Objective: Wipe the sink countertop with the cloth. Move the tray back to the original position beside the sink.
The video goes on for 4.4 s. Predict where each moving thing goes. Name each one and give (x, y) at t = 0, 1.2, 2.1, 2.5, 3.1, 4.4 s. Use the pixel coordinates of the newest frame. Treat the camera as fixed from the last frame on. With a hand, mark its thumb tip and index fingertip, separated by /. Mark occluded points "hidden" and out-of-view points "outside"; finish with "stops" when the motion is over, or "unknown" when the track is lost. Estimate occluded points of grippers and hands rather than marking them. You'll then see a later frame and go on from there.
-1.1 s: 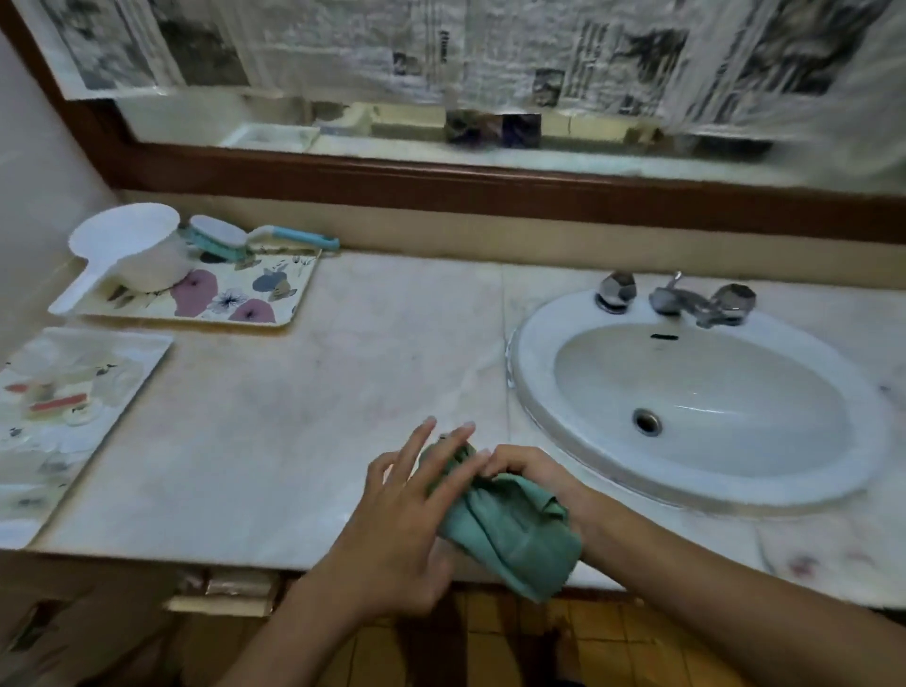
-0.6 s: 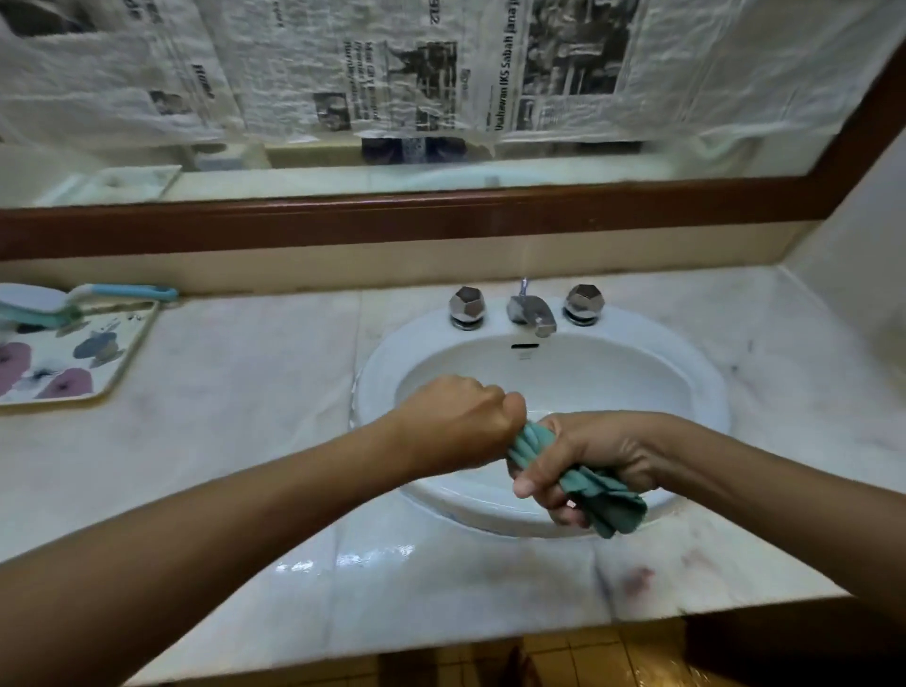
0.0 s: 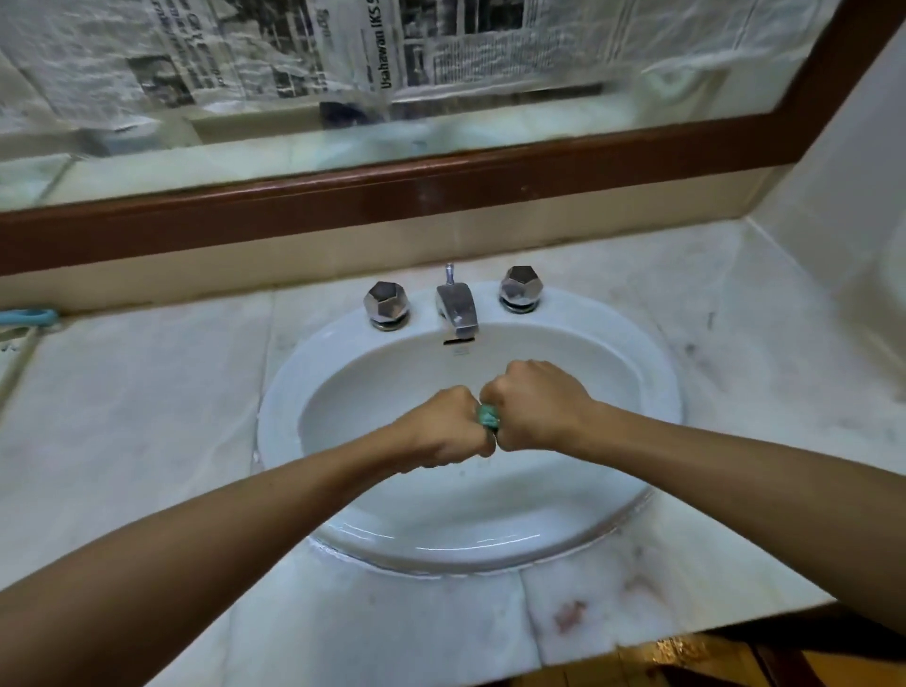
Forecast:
green cloth: (488, 418) (421, 481) (38, 517) (39, 540) stops
white tray of toiletries: outside outside outside outside outside (457, 479)
left hand: (484, 448)/(469, 450) (371, 503)/(384, 465) outside outside outside (229, 531)/(226, 469)
right hand: (499, 426)/(504, 421) (409, 507)/(415, 513) (41, 557)/outside outside outside (596, 433)/(608, 448)

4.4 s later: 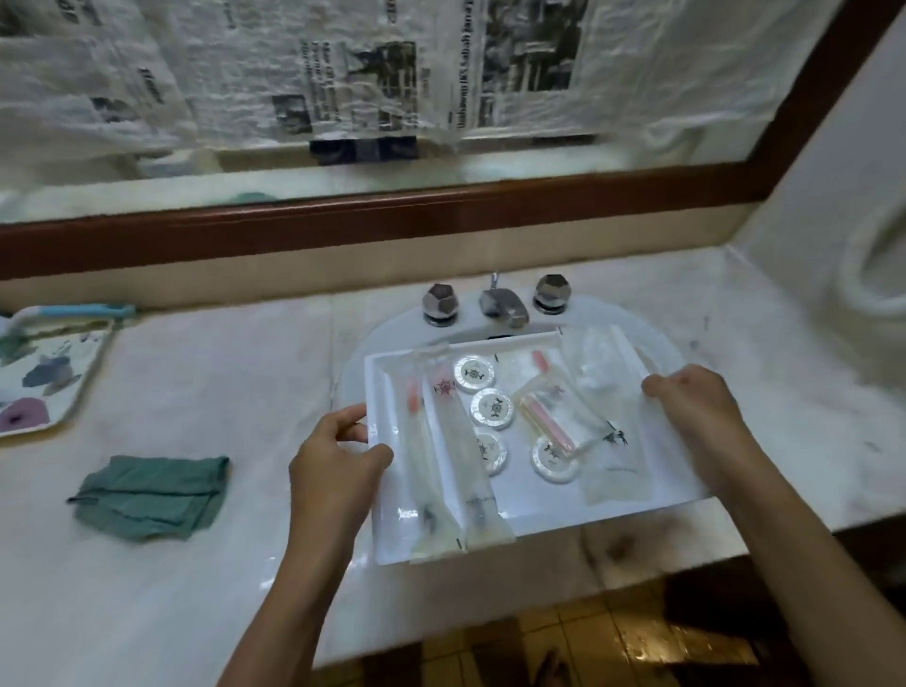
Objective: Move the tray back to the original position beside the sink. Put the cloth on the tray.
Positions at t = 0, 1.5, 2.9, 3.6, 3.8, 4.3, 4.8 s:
green cloth: (151, 496) hidden (154, 494) (176, 501) (163, 527) (24, 417) (27, 409)
white tray of toiletries: (527, 435) (657, 294) hidden hidden hidden hidden hidden
left hand: (376, 452)/(371, 404) (616, 284)/(611, 277) outside outside outside outside outside
right hand: (649, 382)/(658, 394) (723, 270)/(733, 266) (183, 498)/(181, 488) (159, 468)/(165, 464) (145, 500)/(148, 494) outside (12, 378)/(5, 376)

